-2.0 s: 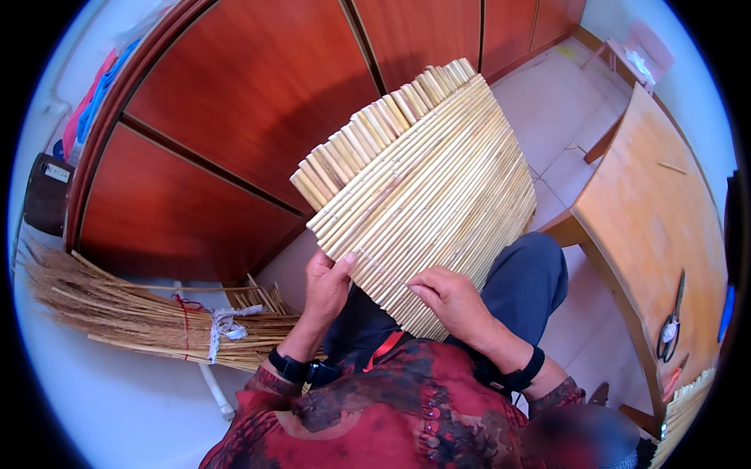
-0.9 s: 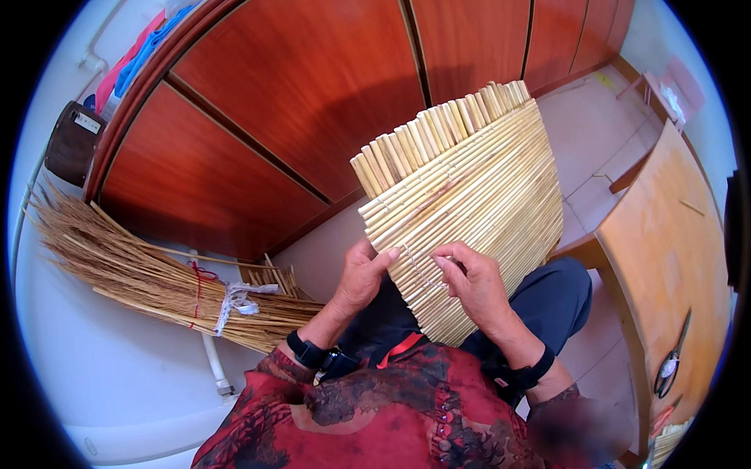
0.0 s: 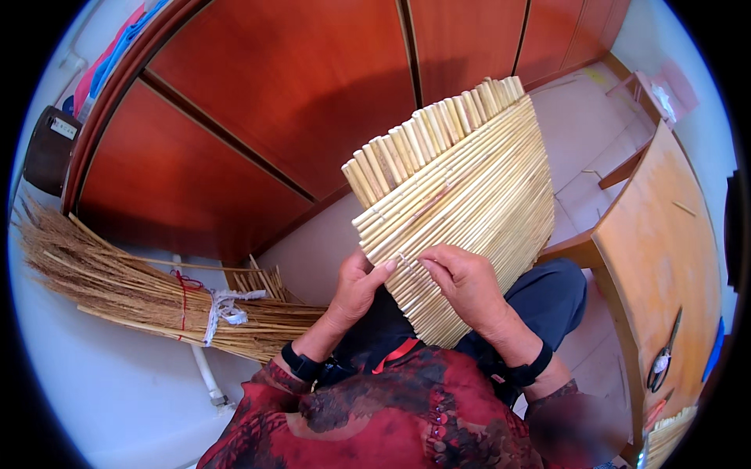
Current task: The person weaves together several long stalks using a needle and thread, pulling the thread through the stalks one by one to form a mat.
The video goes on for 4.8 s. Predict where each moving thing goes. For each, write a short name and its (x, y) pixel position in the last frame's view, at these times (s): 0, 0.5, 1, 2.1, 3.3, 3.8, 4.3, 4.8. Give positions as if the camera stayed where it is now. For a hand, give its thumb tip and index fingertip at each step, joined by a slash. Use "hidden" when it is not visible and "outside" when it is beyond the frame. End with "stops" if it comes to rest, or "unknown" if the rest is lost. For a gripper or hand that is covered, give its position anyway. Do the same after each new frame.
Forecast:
woven stalk mat: (455, 202) (455, 203) (451, 207) (446, 205) (519, 191) stops
needle with white thread: (413, 260) (413, 257) (412, 262) (410, 261) (528, 276) hidden hidden hidden
left hand: (392, 263)/(391, 236) (384, 261)/(387, 255) (388, 262)/(387, 247) (395, 266)/(396, 250) (506, 286)/(491, 248) (506, 295)/(495, 250) (504, 300)/(495, 250) (505, 301)/(495, 250)
right hand: (425, 265)/(424, 258) (423, 265)/(422, 257) (428, 278)/(422, 260) (433, 279)/(426, 265) (536, 275)/(530, 263) (538, 277)/(533, 264) (537, 278)/(536, 273) (533, 278)/(534, 275)

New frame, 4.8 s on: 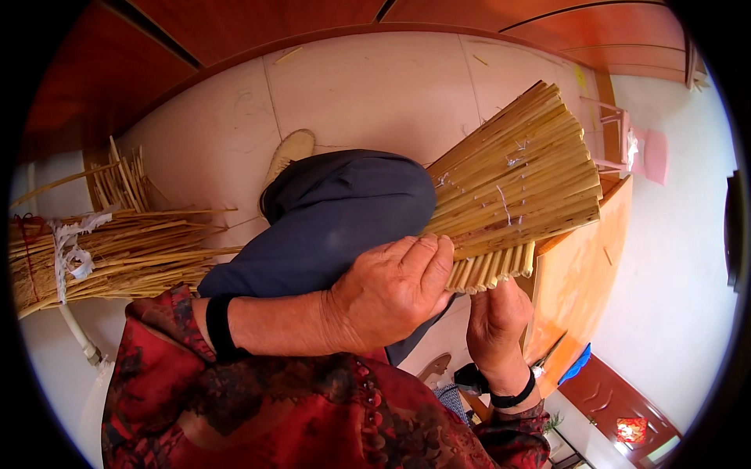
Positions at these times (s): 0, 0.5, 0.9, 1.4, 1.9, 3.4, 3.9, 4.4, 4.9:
woven stalk mat: (516, 184) (522, 210) (522, 222) (523, 220) (507, 246) (501, 199) (493, 187) (490, 182) (493, 171)
left hand: (431, 299)/(447, 242) (439, 324)/(469, 273) (442, 325)/(475, 291) (436, 329)/(476, 289) (452, 346)/(486, 324) (416, 292)/(470, 266) (412, 275)/(462, 234) (405, 271)/(457, 227) (416, 259)/(455, 218)
right hand: (469, 282)/(477, 286) (485, 312)/(487, 301) (490, 330)/(502, 306) (491, 330)/(508, 299) (555, 352)/(544, 314) (462, 288)/(463, 280) (457, 276)/(456, 276) (458, 272)/(455, 266) (466, 252)/(452, 250)

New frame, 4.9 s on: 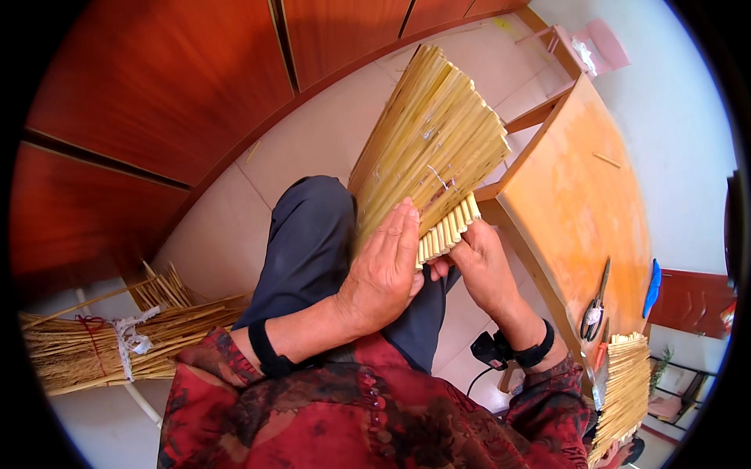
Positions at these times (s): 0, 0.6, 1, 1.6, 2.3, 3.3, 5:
woven stalk mat: (428, 152) (420, 165) (318, 189) (277, 272) (268, 270) (275, 276) (270, 270)
needle with white thread: hidden hidden (372, 172) (319, 315) (302, 321) (348, 304) (328, 290)
left hand: (409, 264)/(414, 210) (395, 126)/(403, 102) (310, 193)/(338, 182) (287, 326)/(306, 311) (280, 337)/(293, 316) (281, 335)/(291, 317) (284, 341)/(302, 331)
right hand: (442, 235)/(430, 240) (496, 232)/(497, 211) (532, 219)/(522, 209) (333, 319)/(324, 315) (312, 325)/(310, 321) (376, 226)/(361, 227) (339, 264)/(335, 294)

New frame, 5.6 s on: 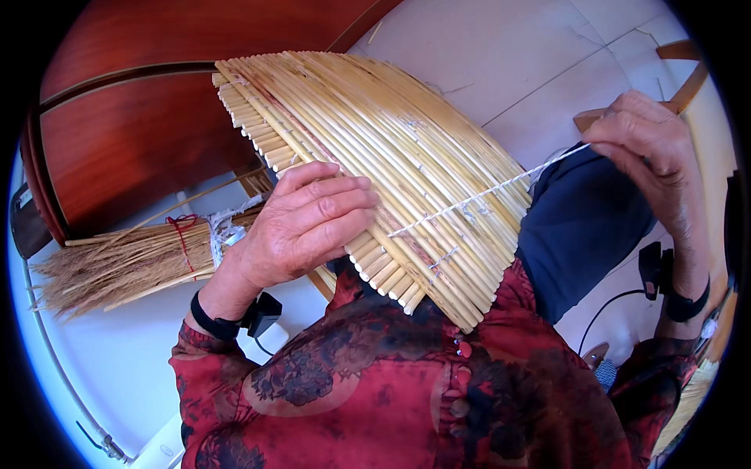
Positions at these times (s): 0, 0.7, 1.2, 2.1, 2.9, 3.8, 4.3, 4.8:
woven stalk mat: (381, 164) (377, 161) (374, 158) (365, 160) (361, 159) (339, 148) (342, 142) (341, 139)
needle with white thread: (493, 189) (490, 130) (435, 197) (399, 232) (397, 232) (405, 215) (428, 212) (432, 208)
left hand: (350, 242)/(364, 218) (355, 230)/(365, 216) (368, 265)/(364, 218) (368, 262)/(368, 216) (368, 271)/(367, 219) (380, 266)/(381, 210) (390, 266)/(389, 207) (393, 262)/(392, 213)
right hand: (599, 148)/(599, 139) (591, 19)/(563, 25) (459, 159)/(442, 156) (430, 233)/(416, 233) (434, 227)/(424, 232) (453, 216)/(443, 212) (490, 198)/(472, 198) (497, 199)/(470, 197)

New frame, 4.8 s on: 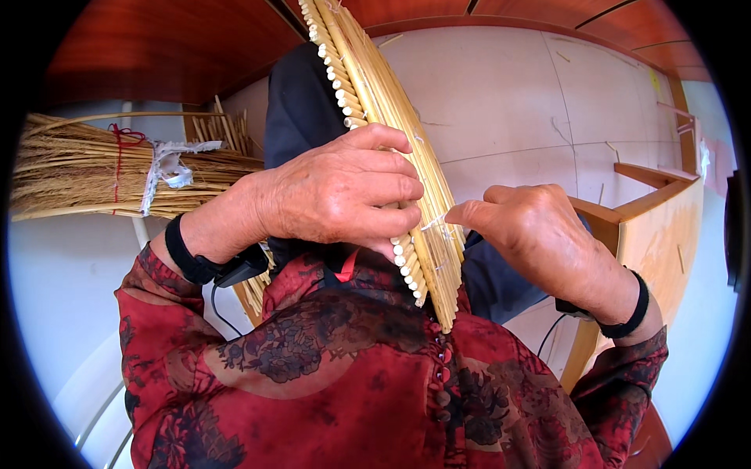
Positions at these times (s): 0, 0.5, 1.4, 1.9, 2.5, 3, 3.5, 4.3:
woven stalk mat: (390, 129) (387, 126) (393, 126) (395, 128) (404, 125) (463, 133) (473, 99) (549, 204)
needle with white thread: (437, 222) (432, 224) (434, 226) (433, 226) (440, 220) (534, 171) (545, 166) (515, 241)
left hand: (393, 258)/(407, 214) (397, 255)/(405, 217) (405, 236)/(407, 215) (407, 236)/(410, 213) (411, 241)/(418, 200) (486, 189)/(518, 142) (506, 246)/(490, 160) (458, 235)/(501, 205)
right hand: (493, 232)/(475, 224) (488, 232)/(476, 227) (488, 229)/(477, 222) (484, 230)/(469, 223) (486, 220)/(474, 216) (516, 252)/(525, 219) (492, 226)/(522, 171) (508, 266)/(508, 248)

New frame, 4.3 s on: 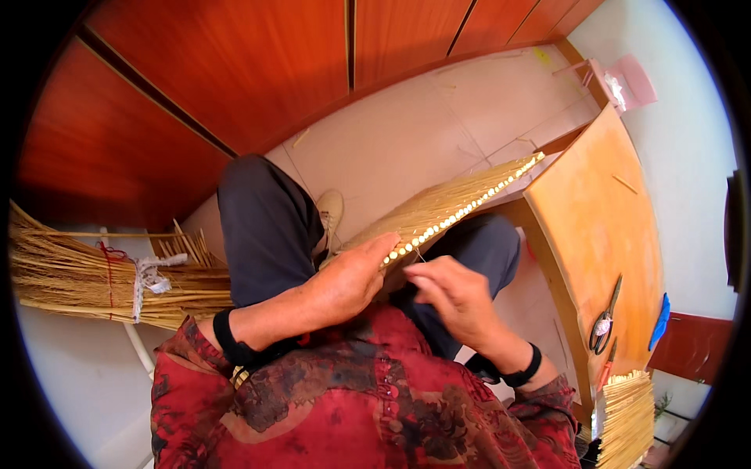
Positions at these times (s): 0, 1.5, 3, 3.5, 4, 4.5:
needle with white thread: (419, 256) (404, 291) (421, 297) stops
left hand: (376, 272)/(399, 235) (377, 296)/(390, 248) (383, 304)/(400, 254) unknown
right hand: (423, 278)/(416, 264) (409, 279)/(409, 270) (430, 290)/(423, 283) (427, 284)/(419, 277) stops

